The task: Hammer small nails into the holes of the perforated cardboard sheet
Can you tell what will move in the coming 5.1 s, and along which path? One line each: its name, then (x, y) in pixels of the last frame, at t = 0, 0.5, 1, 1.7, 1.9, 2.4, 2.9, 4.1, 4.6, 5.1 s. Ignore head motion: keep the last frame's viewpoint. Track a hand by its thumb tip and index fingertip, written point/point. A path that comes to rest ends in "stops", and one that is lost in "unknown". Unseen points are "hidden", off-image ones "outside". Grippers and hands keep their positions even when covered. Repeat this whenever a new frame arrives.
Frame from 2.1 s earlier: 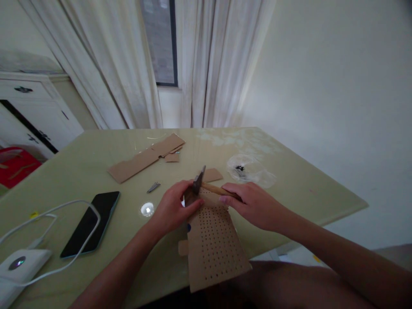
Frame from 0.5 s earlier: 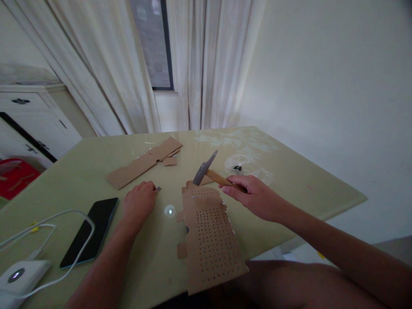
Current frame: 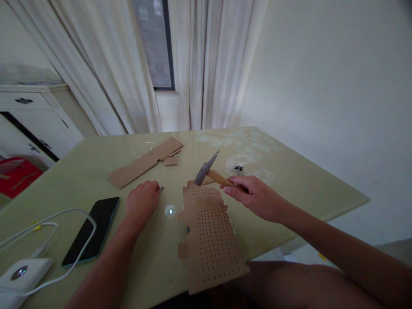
small metal nail: (162, 188) (184, 176) (198, 185) (200, 191) stops
left hand: (157, 188)/(157, 193) (184, 177)/(183, 178) (197, 186)/(198, 187) (199, 190)/(201, 190) (199, 190)/(201, 190) (200, 190)/(201, 190) (200, 191)/(202, 190) (200, 193)/(202, 192) stops

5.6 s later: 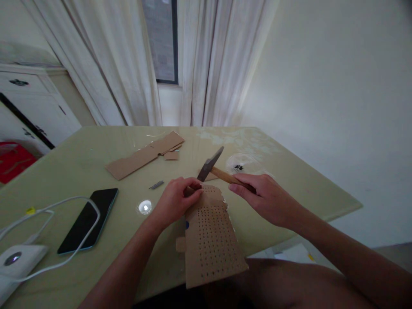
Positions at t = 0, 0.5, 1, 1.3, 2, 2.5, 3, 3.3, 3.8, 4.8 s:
wooden-handled hammer: (220, 174) (219, 177) (218, 181) (218, 178) (218, 179) (217, 182) (215, 186) (214, 185) (225, 171) (228, 169)
left hand: (200, 191)/(202, 191) (200, 191)/(201, 192) (201, 192)/(201, 193) (202, 194)/(202, 194) (206, 199)/(203, 191) (205, 199)/(204, 189) (205, 198)/(202, 189) (204, 198)/(202, 184) (171, 175)/(169, 177) (172, 171)/(170, 171)
right hand: (228, 186)/(238, 197) (227, 188)/(237, 198) (227, 190)/(238, 201) (227, 189)/(238, 199) (227, 190)/(236, 200) (227, 191)/(236, 202) (225, 193)/(232, 202) (224, 193)/(229, 202) (231, 181)/(240, 193) (235, 179)/(241, 191)

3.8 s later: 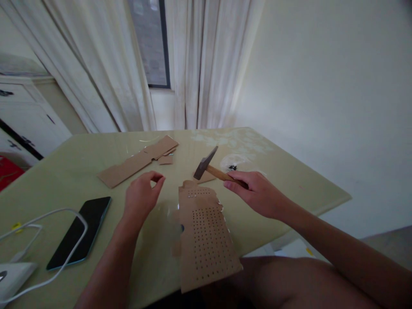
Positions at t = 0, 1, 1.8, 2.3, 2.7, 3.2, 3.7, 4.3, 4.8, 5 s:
wooden-handled hammer: (216, 173) (219, 170) (224, 175) (222, 177) (219, 178) (217, 179) (218, 179) (218, 177) (217, 177) (216, 181)
small metal nail: hidden (165, 171) (200, 190) stops
left hand: (164, 180)/(163, 182) (165, 175)/(164, 176) (198, 191)/(199, 191) stops
right hand: (223, 182)/(232, 193) (226, 179)/(233, 191) (232, 184)/(239, 195) (231, 186)/(241, 198) (228, 188)/(238, 199) (226, 189)/(236, 200) stops

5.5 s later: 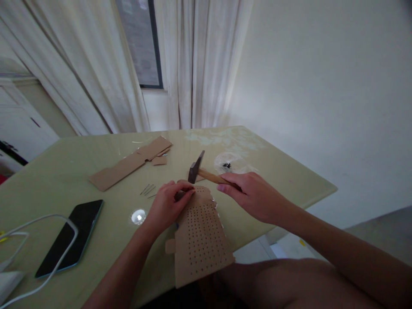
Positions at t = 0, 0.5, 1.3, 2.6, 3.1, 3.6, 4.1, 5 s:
wooden-handled hammer: (207, 175) (208, 176) (208, 180) (214, 182) (234, 179) (223, 158) (236, 176) (224, 176)
small metal nail: hidden hidden hidden hidden (157, 196) (167, 164) (195, 182) (195, 188)
left hand: (192, 191)/(194, 192) (192, 191)/(194, 191) (195, 196)/(192, 181) (161, 177)/(155, 179) (155, 195)/(153, 200) (168, 166)/(167, 164) (195, 183)/(196, 185) (194, 184)/(199, 189)
right hand: (217, 186)/(224, 194) (218, 187)/(225, 196) (217, 190)/(224, 199) (222, 191)/(232, 203) (239, 186)/(242, 197) (226, 165)/(230, 175) (238, 182)/(242, 194) (226, 183)/(232, 194)

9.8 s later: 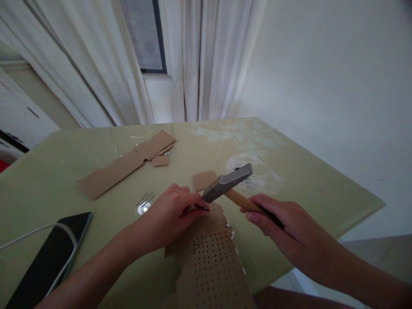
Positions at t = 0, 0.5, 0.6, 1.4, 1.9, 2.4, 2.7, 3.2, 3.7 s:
wooden-handled hammer: (238, 198) (233, 206) (234, 204) (232, 205) (230, 204) (232, 201) (228, 204) (230, 206) (226, 206)
left hand: (203, 209)/(207, 214) (203, 211)/(204, 216) (204, 211)/(203, 216) (204, 214)/(201, 218) (206, 215)/(204, 219) (207, 217)/(204, 221) (206, 217)/(204, 222) (210, 233)/(200, 218) (209, 234)/(201, 215)
right hand: (243, 211)/(250, 225) (247, 219)/(249, 228) (248, 220)/(246, 225) (250, 218)/(250, 228) (245, 217)/(246, 226) (247, 215)/(246, 224) (245, 216)/(242, 225) (245, 219)/(243, 226) (238, 218)/(241, 228)

